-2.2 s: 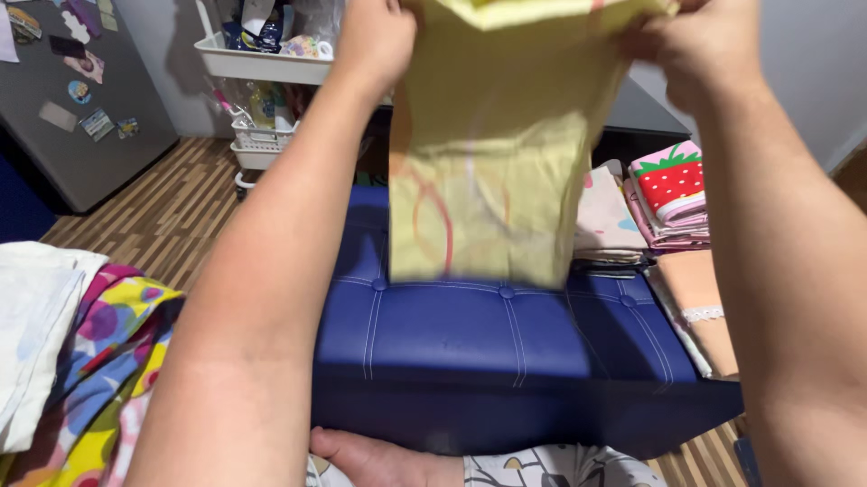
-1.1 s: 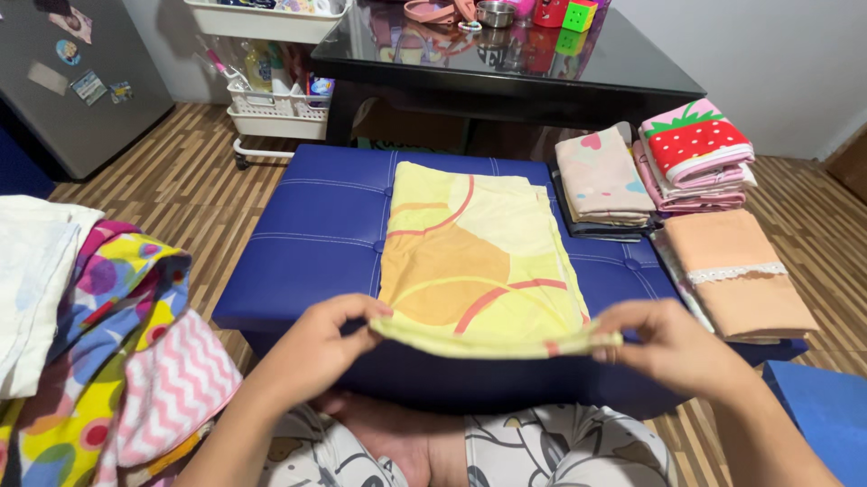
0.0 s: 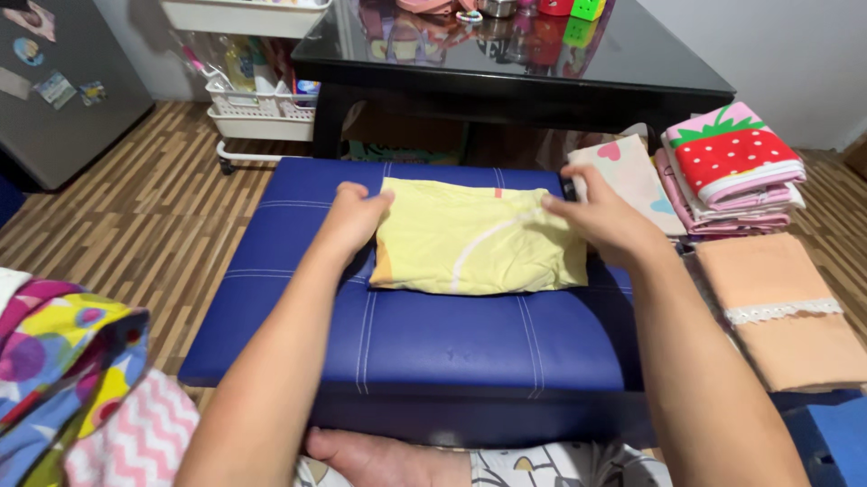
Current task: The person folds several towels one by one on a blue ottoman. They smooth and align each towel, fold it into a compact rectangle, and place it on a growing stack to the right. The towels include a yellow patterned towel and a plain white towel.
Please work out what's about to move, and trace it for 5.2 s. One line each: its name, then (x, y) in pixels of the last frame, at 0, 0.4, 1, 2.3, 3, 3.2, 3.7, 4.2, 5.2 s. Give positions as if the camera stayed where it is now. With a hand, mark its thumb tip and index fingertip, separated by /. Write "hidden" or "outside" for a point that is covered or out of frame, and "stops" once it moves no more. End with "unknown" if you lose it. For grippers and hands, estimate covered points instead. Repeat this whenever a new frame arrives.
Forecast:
yellow patterned towel: (480, 238) (473, 247) (475, 260) (475, 254) (457, 261) (462, 258) (457, 261) (456, 261) (500, 264)
left hand: (389, 194)/(366, 193) (381, 278)/(372, 279) (395, 269)/(380, 277) (471, 264)/(462, 244) (392, 242)/(370, 231) (388, 256)/(361, 258) (487, 327)/(459, 291) (420, 309)/(368, 290) (485, 263)/(487, 229)
right hand: (546, 207)/(563, 181) (555, 279)/(553, 262) (545, 286)/(537, 260) (459, 273)/(456, 222) (468, 256)/(490, 208) (458, 268)/(459, 214) (445, 305)/(450, 235) (442, 290)/(466, 234) (542, 217)/(516, 214)

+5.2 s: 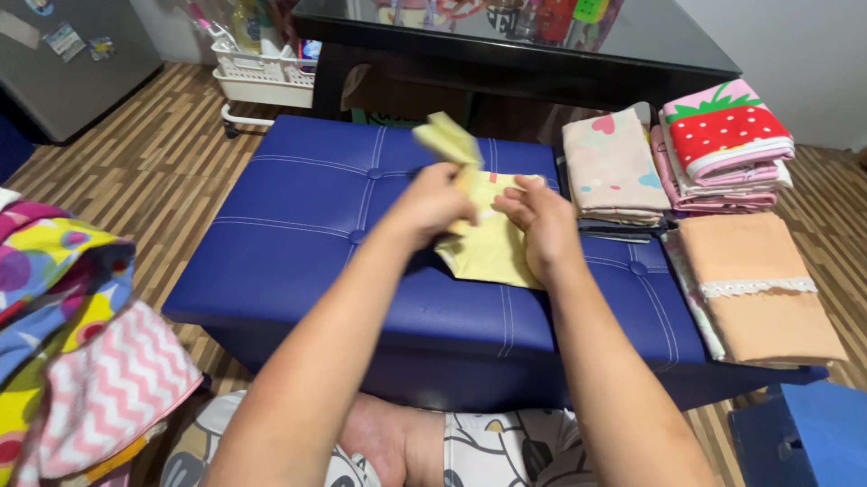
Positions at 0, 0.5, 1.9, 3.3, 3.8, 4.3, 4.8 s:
yellow patterned towel: (488, 223) (515, 206) (443, 257) (441, 263) (434, 260) (448, 258) (453, 215)
left hand: (473, 219)/(478, 188) (561, 275)/(553, 255) (385, 248)/(375, 244) (423, 225)/(415, 192) (411, 234)/(398, 185) (407, 231)/(410, 222) (428, 199)/(432, 171)
right hand: (532, 178)/(508, 176) (545, 222)/(545, 197) (506, 232)/(497, 211) (443, 262)/(481, 214) (455, 264)/(509, 238) (492, 258)/(512, 241) (483, 272)/(467, 246)

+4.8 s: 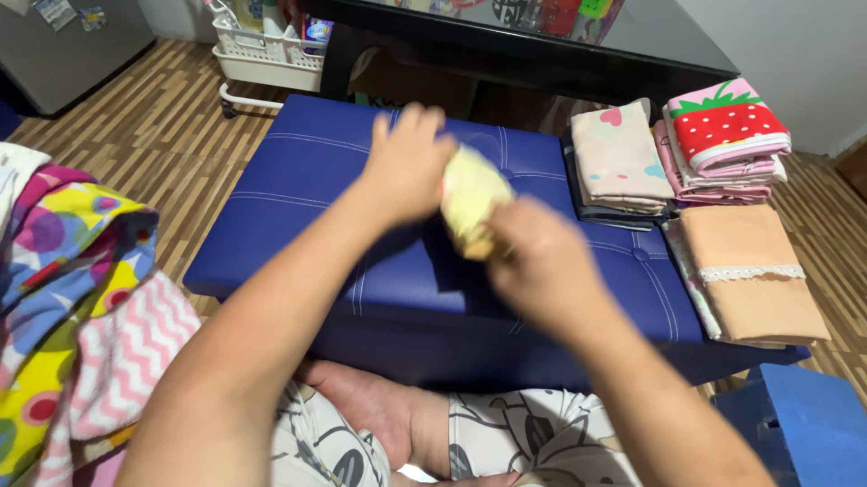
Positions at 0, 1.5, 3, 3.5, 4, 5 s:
yellow patterned towel: (473, 200) (467, 216) (474, 218) (544, 191) (641, 169) (663, 130)
left hand: (445, 185)/(450, 158) (428, 210)/(426, 218) (445, 209)/(442, 172) (489, 196)/(469, 179) (587, 144)/(594, 143) (614, 119)/(614, 95)
right hand: (503, 255)/(490, 228) (503, 223)/(505, 239) (485, 211)/(499, 214) (561, 210)/(575, 185) (667, 183)/(672, 194) (617, 196)/(635, 169)

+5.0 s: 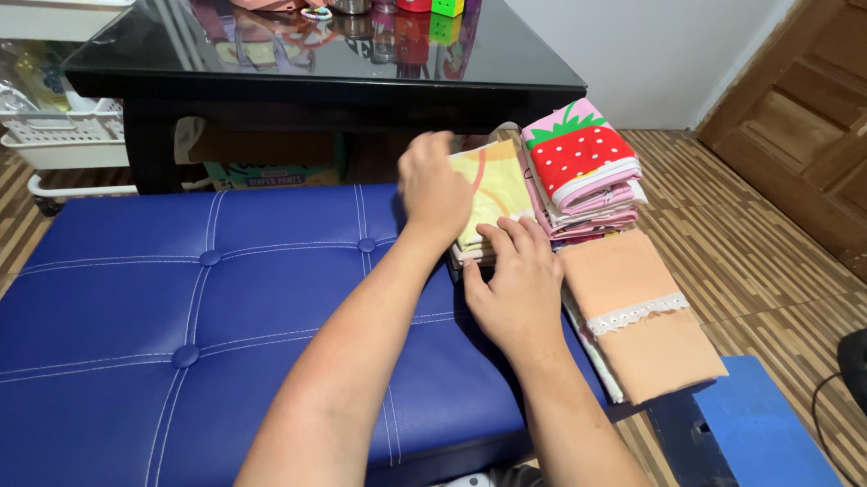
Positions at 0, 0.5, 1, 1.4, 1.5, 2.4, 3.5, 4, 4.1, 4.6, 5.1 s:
yellow patterned towel: (493, 192) (498, 209) (498, 217) (495, 203) (493, 202) (360, 398) stops
white towel with faint blue print: hidden hidden hidden hidden hidden hidden hidden outside outside (148, 429) (168, 442)
left hand: (458, 167)/(453, 141) (509, 189)/(507, 165) (504, 184)/(500, 170) (492, 204)/(477, 166) (486, 207)/(470, 169) (4, 391)/(1, 364) unknown
right hand: (471, 264)/(485, 228) (457, 285)/(485, 232) (456, 291)/(491, 229) (452, 287)/(496, 231) (453, 285)/(495, 229) (131, 360)/(133, 326) outside outside outside (343, 276)/(320, 249) (377, 304)/(398, 296)

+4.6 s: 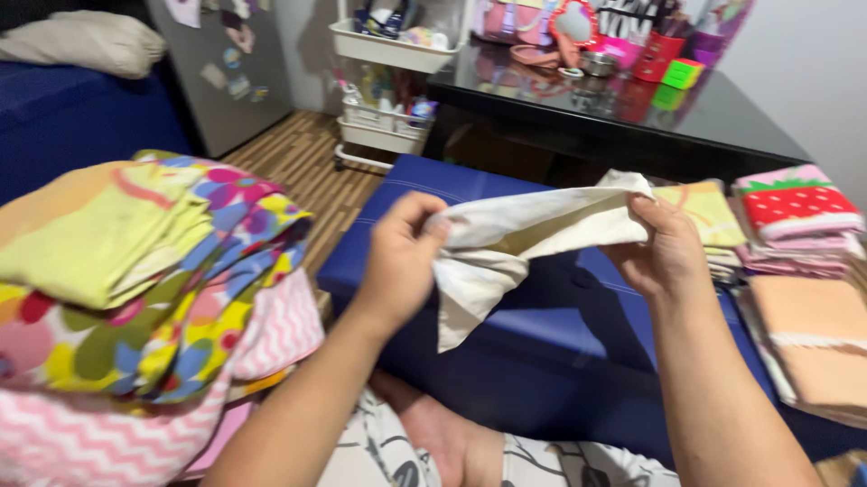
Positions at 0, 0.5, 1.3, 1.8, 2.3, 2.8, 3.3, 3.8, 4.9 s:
white towel with faint blue print: (522, 237) (523, 250) (507, 230) (525, 255) (517, 232) (581, 95) (532, 280) (536, 280) (520, 273)
left hand: (450, 224)/(452, 221) (432, 173)/(431, 167) (331, 165)/(357, 144) (302, 121)/(315, 100) (291, 125)/(291, 118) outside (317, 294)/(340, 281) (339, 318)/(359, 303) (522, 384)/(520, 380)
right hand: (633, 199)/(618, 185) (648, 221)/(662, 221) (694, 196)/(691, 198) (752, 227)/(754, 200) (783, 194)/(785, 200) outside (757, 381)/(760, 380) (727, 392)/(721, 361) (512, 186)/(515, 181)

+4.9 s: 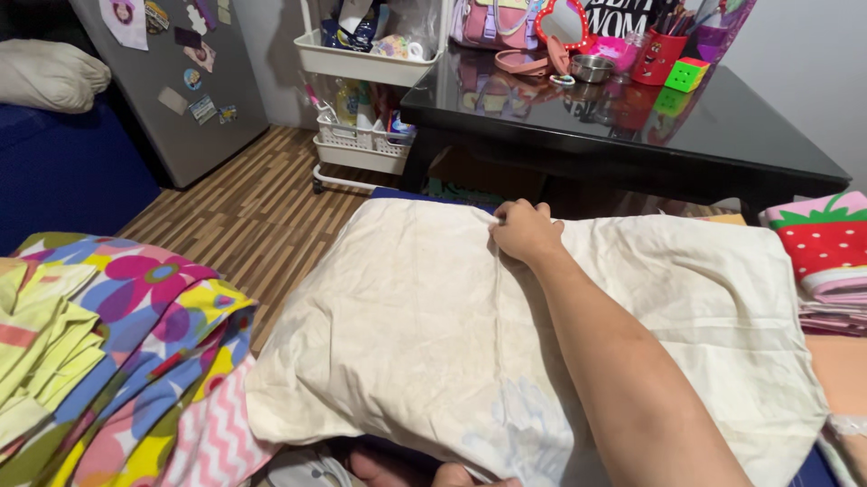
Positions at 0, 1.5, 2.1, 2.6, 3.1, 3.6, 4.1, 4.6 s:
white towel with faint blue print: (508, 331) (544, 248) (603, 267) (546, 296) (533, 313) (527, 326) (575, 316) (543, 314)
left hand: (516, 464)/(514, 456) (369, 104)/(368, 94) outside (346, 129)/(346, 93) (340, 147)/(342, 127) (351, 174)/(352, 153) (339, 116)/(342, 129) (379, 140)/(378, 131)
right hand: (495, 229)/(499, 221) outside outside outside (821, 189)/(821, 176) (796, 212)/(807, 194) outside (792, 195)/(784, 193)

